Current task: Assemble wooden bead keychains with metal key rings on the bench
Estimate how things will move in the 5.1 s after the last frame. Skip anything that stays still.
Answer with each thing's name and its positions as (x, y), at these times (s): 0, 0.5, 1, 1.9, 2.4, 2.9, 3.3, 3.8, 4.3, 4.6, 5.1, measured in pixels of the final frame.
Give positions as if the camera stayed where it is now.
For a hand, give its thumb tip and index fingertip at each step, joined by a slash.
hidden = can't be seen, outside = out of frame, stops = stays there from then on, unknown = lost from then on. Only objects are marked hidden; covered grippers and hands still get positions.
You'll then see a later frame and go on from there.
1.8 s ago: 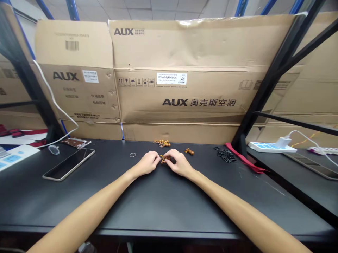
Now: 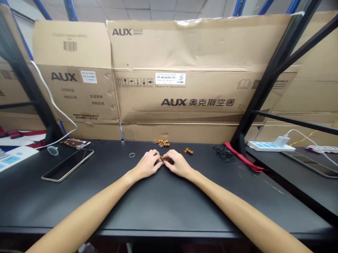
wooden bead keychain with ring: (164, 159) (164, 159) (163, 159) (163, 159) (164, 158) (149, 143) stops
wooden gourd bead charm: (189, 151) (189, 151) (189, 151) (189, 151) (189, 151) (189, 151) (189, 151) (189, 151) (181, 154) (176, 155) (168, 158)
metal key ring: (132, 155) (132, 155) (132, 155) (132, 155) (132, 155) (132, 155) (132, 155) (132, 155) (131, 155) (137, 156) (148, 158)
left hand: (163, 163)/(160, 164) (162, 162)/(160, 164) (161, 161)/(160, 164) (162, 161)/(161, 164) (161, 160)/(160, 162) (160, 162)/(159, 156) (160, 162)/(159, 156) (160, 162)/(159, 156) (158, 159)/(153, 153) (161, 163)/(159, 154) (159, 161)/(161, 158)
right hand: (165, 161)/(163, 161) (166, 160)/(163, 161) (166, 161)/(164, 161) (167, 159)/(165, 159) (167, 158)/(166, 157) (164, 163)/(161, 156) (163, 163)/(163, 155) (163, 163)/(163, 155) (175, 154)/(181, 149) (172, 157)/(170, 153) (169, 161)/(166, 157)

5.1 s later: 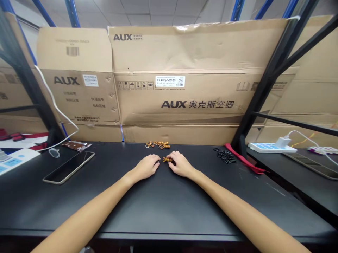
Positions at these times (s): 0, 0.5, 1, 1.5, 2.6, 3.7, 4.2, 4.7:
metal key ring: (149, 160) (160, 162) (161, 161) (161, 160) (160, 164) (161, 162) (162, 162) (163, 164)
left hand: (160, 163)/(162, 160) (160, 163)/(161, 163) (162, 164)/(158, 166) (160, 160)/(160, 163) (162, 158)/(161, 164) (161, 159)/(163, 162) (161, 160)/(162, 162) (163, 167)/(160, 167)

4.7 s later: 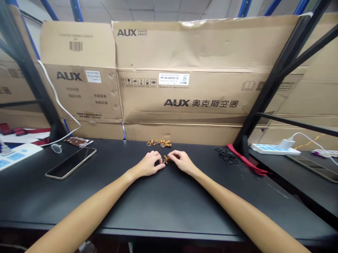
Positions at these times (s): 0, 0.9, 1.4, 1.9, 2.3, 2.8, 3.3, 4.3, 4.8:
wooden gourd bead charm: (167, 159) (166, 159) (166, 159) (166, 159) (167, 158) (161, 155) (157, 145) stops
left hand: (164, 165)/(161, 166) (163, 162)/(162, 164) (163, 162)/(162, 164) (164, 163)/(162, 164) (163, 162)/(163, 165) (162, 162)/(160, 158) (161, 160)/(158, 154) stops
right hand: (169, 155)/(168, 158) (168, 156)/(167, 158) (168, 156)/(167, 157) (169, 155)/(168, 157) (170, 154)/(168, 157) (166, 163)/(164, 159) stops

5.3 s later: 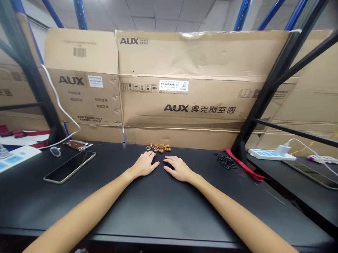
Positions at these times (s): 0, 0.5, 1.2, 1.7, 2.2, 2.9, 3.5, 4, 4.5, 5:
wooden gourd bead charm: (156, 149) (162, 159) (166, 163) (167, 163) (168, 164) (168, 162) (168, 163) stops
left hand: (159, 162)/(157, 155) (163, 167)/(165, 162) (163, 163)/(167, 163) (162, 161)/(166, 162) (163, 162)/(166, 163) (163, 163)/(167, 165) (165, 164)/(167, 165) (165, 164)/(168, 164) (165, 165)/(165, 169) (167, 166)/(168, 168)
right hand: (165, 167)/(163, 161) (165, 166)/(163, 158) (167, 166)/(167, 164) (169, 165)/(169, 164) (167, 166)/(167, 166) (169, 162)/(169, 165) (169, 159)/(170, 164) (170, 159)/(168, 161) stops

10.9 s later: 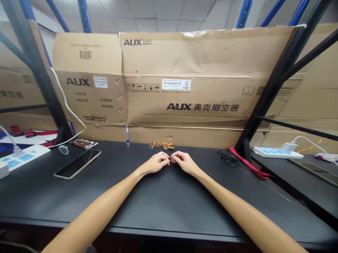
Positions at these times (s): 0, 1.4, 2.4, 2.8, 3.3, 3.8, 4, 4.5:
wooden gourd bead charm: (173, 160) hidden (187, 158) stops
metal key ring: (169, 160) (154, 153) stops
wooden bead keychain with ring: (164, 145) (167, 160) (167, 161) (168, 161) (168, 161) (168, 164) stops
right hand: (173, 156)/(171, 159) (172, 163)/(168, 158) (171, 164)/(169, 163) (170, 162)/(170, 161) (172, 160)/(172, 159) (171, 162)/(169, 163) stops

